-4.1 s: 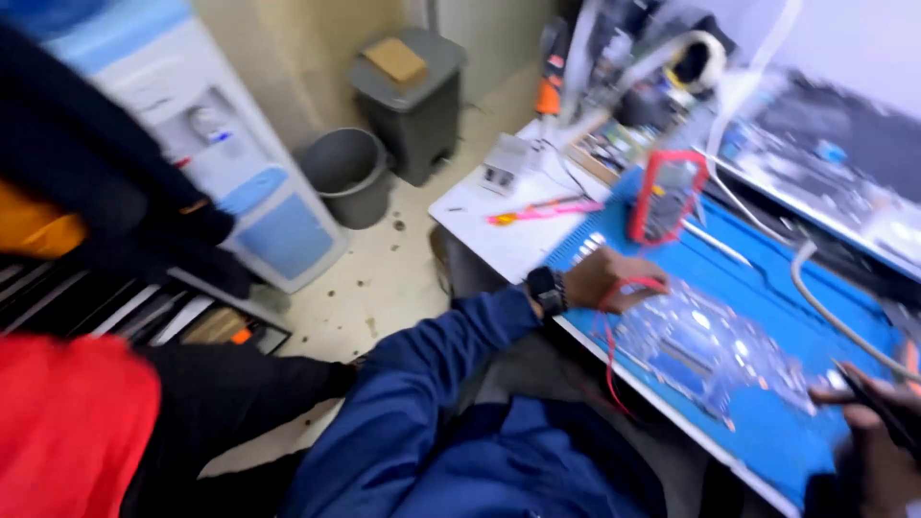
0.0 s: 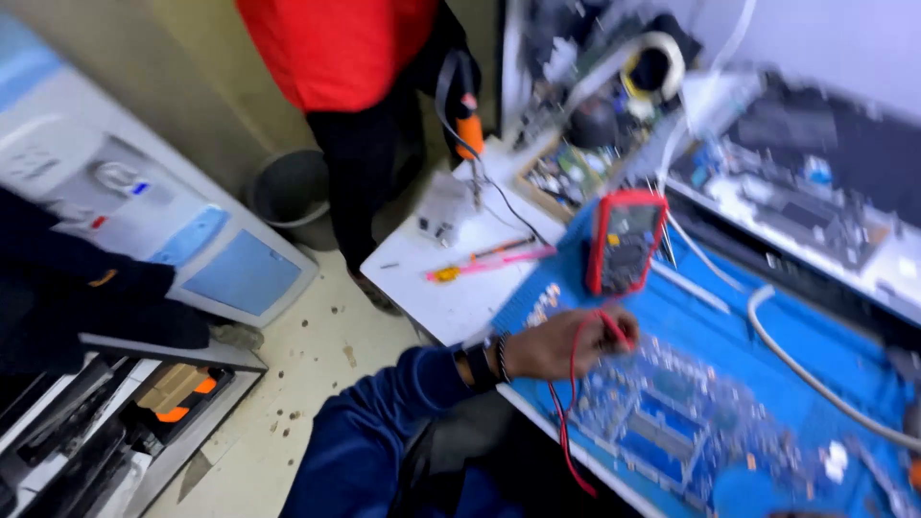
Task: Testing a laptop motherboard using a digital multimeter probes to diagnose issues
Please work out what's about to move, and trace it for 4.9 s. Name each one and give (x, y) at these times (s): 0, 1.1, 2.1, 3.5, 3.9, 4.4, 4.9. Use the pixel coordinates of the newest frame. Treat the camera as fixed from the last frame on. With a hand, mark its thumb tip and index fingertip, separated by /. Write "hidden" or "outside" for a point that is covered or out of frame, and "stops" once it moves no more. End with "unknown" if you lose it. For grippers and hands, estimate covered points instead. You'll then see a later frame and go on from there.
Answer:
red multimeter probe: (616, 331) (598, 337) (583, 318) stops
black multimeter probe: hidden (788, 498) (839, 457) (834, 481) (833, 482) (829, 481) (842, 497)
left hand: (623, 353)/(633, 346) (602, 345)/(614, 340) (597, 321)/(603, 319) stops

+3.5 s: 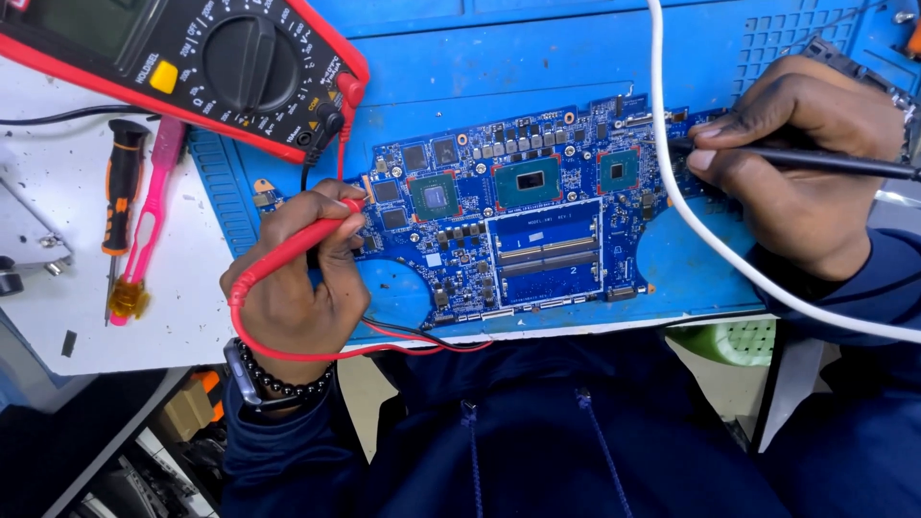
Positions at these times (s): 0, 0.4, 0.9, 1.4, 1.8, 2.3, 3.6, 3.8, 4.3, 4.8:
black multimeter probe: (792, 157) (789, 157) (783, 160) (805, 164) (805, 164) (810, 162) (808, 163) (808, 163) (800, 171) (798, 173)
right hand: (687, 139)/(711, 139) (688, 140)/(714, 137) (681, 146)/(706, 139) (711, 145)/(744, 152) (710, 141)/(739, 154) (721, 142)/(747, 153) (715, 141)/(739, 154) (716, 140)/(740, 153) (698, 155)/(728, 165) (697, 153)/(725, 166)

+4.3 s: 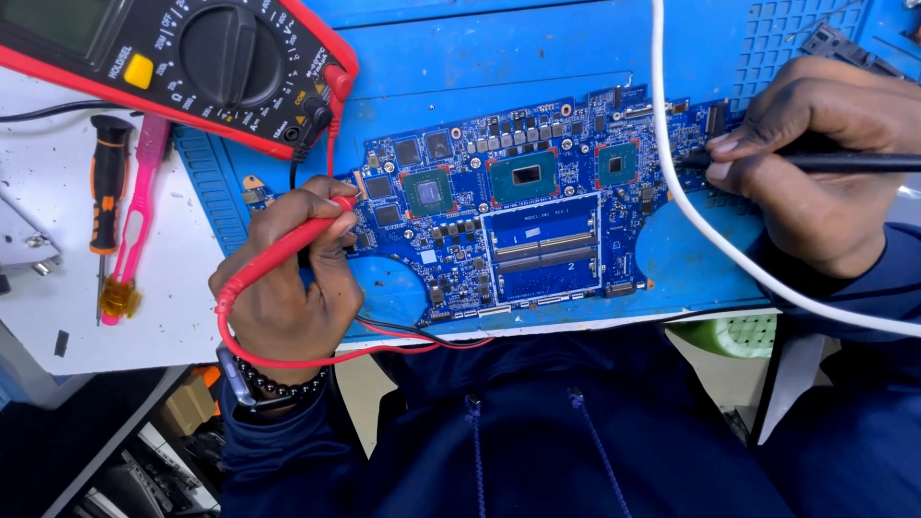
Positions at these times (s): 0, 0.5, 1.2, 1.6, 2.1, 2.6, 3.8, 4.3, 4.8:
black multimeter probe: (806, 163) (804, 164) (805, 165) (807, 164) (758, 212) (760, 202) stops
right hand: (700, 146)/(731, 156) (698, 144)/(728, 157) (696, 143)/(734, 163) (688, 150)/(717, 161) (657, 213)/(691, 214) (659, 199)/(701, 204) stops

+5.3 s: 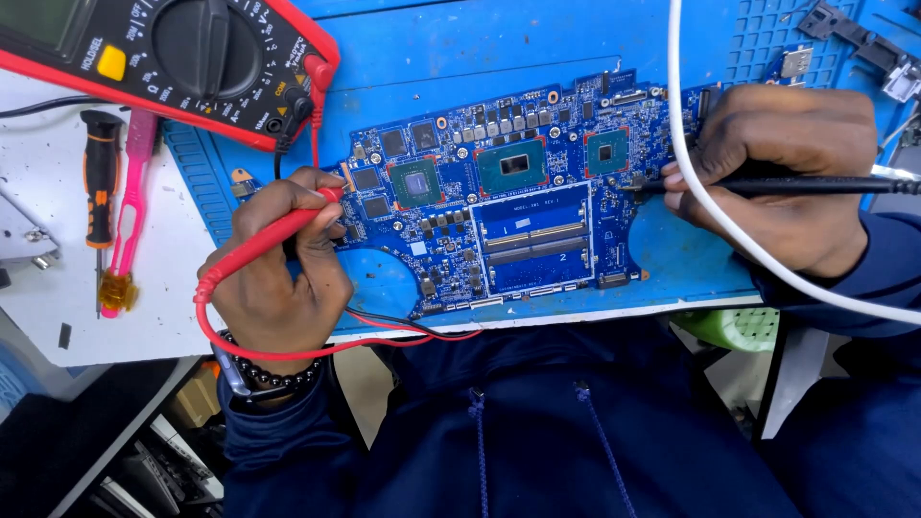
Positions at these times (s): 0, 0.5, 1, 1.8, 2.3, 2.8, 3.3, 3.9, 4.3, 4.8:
black multimeter probe: (755, 186) (754, 187) (758, 184) (758, 185) (757, 188) (763, 184) (765, 182) (760, 184) (766, 186) (778, 180)

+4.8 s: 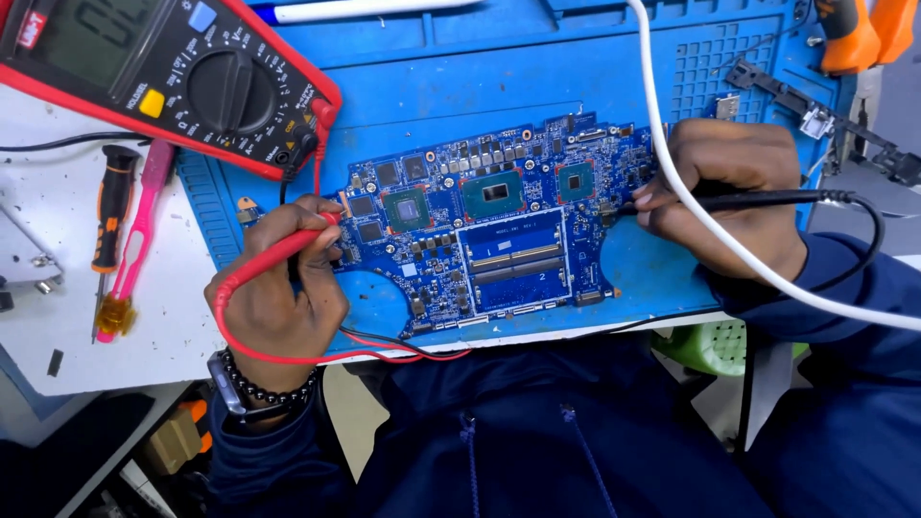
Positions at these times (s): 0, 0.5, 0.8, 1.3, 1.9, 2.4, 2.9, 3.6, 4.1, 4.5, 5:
right hand: (627, 203)/(648, 210) (629, 209)/(657, 208) (626, 208)/(657, 208) (627, 207)/(660, 208) (630, 203)/(662, 208) (634, 200)/(665, 202) (633, 198)/(662, 198) (634, 194)/(659, 202) (632, 194)/(661, 203) (640, 203)/(664, 193) (637, 189)/(678, 195)

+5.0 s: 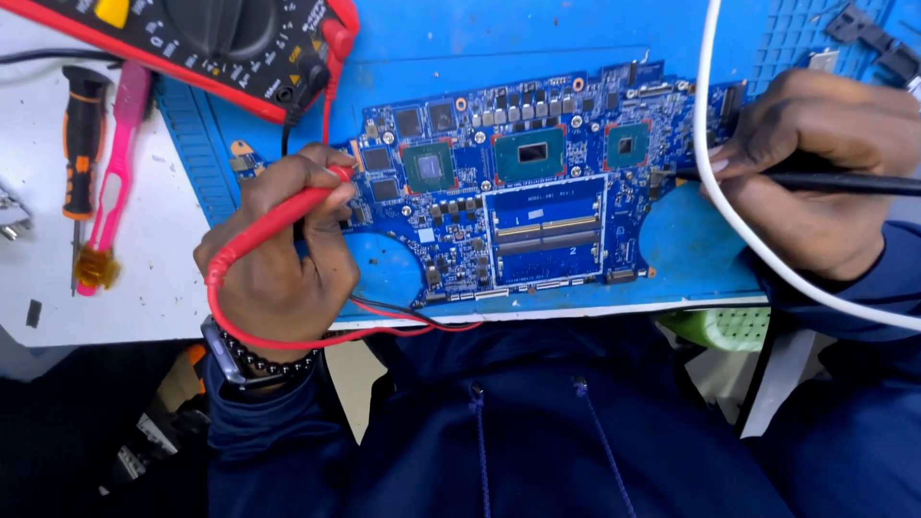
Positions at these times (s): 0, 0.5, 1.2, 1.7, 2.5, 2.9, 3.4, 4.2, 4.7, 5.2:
red multimeter probe: (288, 211) (290, 214) (290, 216) (290, 217) (292, 215) (293, 215) (294, 215) (290, 168) (289, 191) (290, 209)
black multimeter probe: (792, 180) (791, 183) (794, 180) (793, 182) (794, 181) (828, 175) (871, 113) (814, 215) (824, 237) (735, 300)
left hand: (327, 185)/(327, 180) (329, 182)/(324, 177) (327, 184)/(328, 183) (328, 183)/(326, 182) (328, 183)/(325, 178) (324, 180)/(327, 179) (328, 184)/(326, 176) (308, 188)/(319, 177) (314, 195)/(320, 189) (315, 198)/(331, 191)
right hand: (692, 164)/(740, 174) (691, 172)/(734, 173) (697, 169)/(728, 166) (696, 178)/(731, 172) (695, 172)/(731, 170) (720, 152)/(752, 160) (811, 95)/(867, 63) (788, 225)/(832, 240) (766, 218)/(800, 212) (679, 276)/(710, 280)

